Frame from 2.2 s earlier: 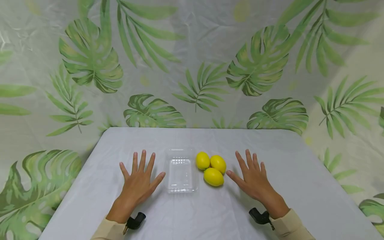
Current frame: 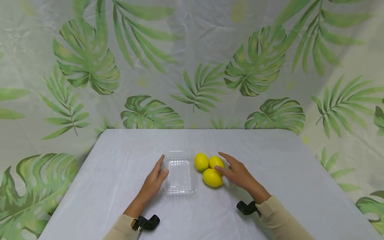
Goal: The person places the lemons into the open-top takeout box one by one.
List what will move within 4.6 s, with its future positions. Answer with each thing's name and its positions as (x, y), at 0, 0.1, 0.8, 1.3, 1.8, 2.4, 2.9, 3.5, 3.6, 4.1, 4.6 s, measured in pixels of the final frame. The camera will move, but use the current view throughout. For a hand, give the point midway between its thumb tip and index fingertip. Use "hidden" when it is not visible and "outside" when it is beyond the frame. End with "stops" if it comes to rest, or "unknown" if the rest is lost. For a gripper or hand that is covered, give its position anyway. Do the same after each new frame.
yellow lemon: (217, 164) (217, 164) (217, 164) (217, 164) (217, 165) (219, 164) (219, 163) (216, 161) (215, 160) (209, 159) (200, 159)
right hand: (219, 159) (218, 160) (215, 158) (215, 160) (216, 159) (218, 158) (218, 157) (215, 155) (213, 155) (208, 154) (198, 154)

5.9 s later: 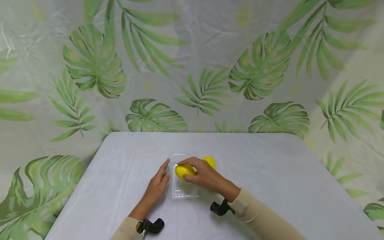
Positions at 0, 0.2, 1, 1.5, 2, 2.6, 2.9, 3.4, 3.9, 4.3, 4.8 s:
yellow lemon: (185, 173) (184, 175) (181, 187) stops
right hand: (185, 170) (183, 173) (179, 185) (178, 186) (178, 186) (178, 186) (178, 185) (181, 182) (188, 178) (195, 176) (203, 176)

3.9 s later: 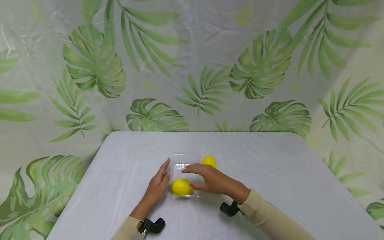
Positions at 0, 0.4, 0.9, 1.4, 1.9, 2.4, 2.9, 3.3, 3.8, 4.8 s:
right hand: (189, 178) (195, 175) (203, 175) (211, 174) (215, 174) (217, 176) (218, 178) stops

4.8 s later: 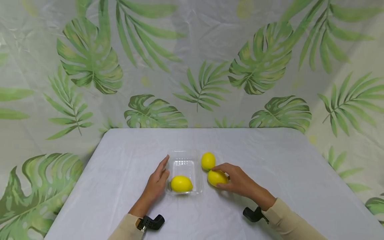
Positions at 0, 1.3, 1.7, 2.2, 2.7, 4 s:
yellow lemon: (218, 178) (215, 174) (210, 172) (207, 169) (204, 168) (189, 165)
right hand: (217, 177) (215, 172) (210, 171) (206, 169) (203, 166) (189, 165)

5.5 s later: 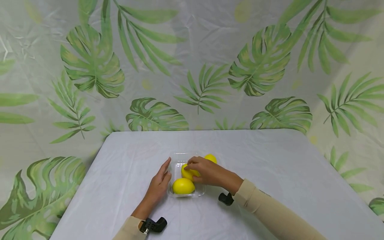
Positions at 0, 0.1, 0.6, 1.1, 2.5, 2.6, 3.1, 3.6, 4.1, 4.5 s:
right hand: (191, 173) (191, 174) (192, 173) (193, 171) (207, 162) stops

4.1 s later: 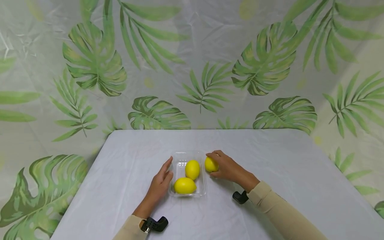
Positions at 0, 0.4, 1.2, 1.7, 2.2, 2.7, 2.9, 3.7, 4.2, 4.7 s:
yellow lemon: (212, 164) (213, 164) (211, 159) (205, 155) (195, 157) (187, 159) (184, 161) (180, 165) stops
right hand: (211, 164) (211, 164) (209, 161) (202, 158) (192, 160) (185, 160) (183, 162) (179, 166) stops

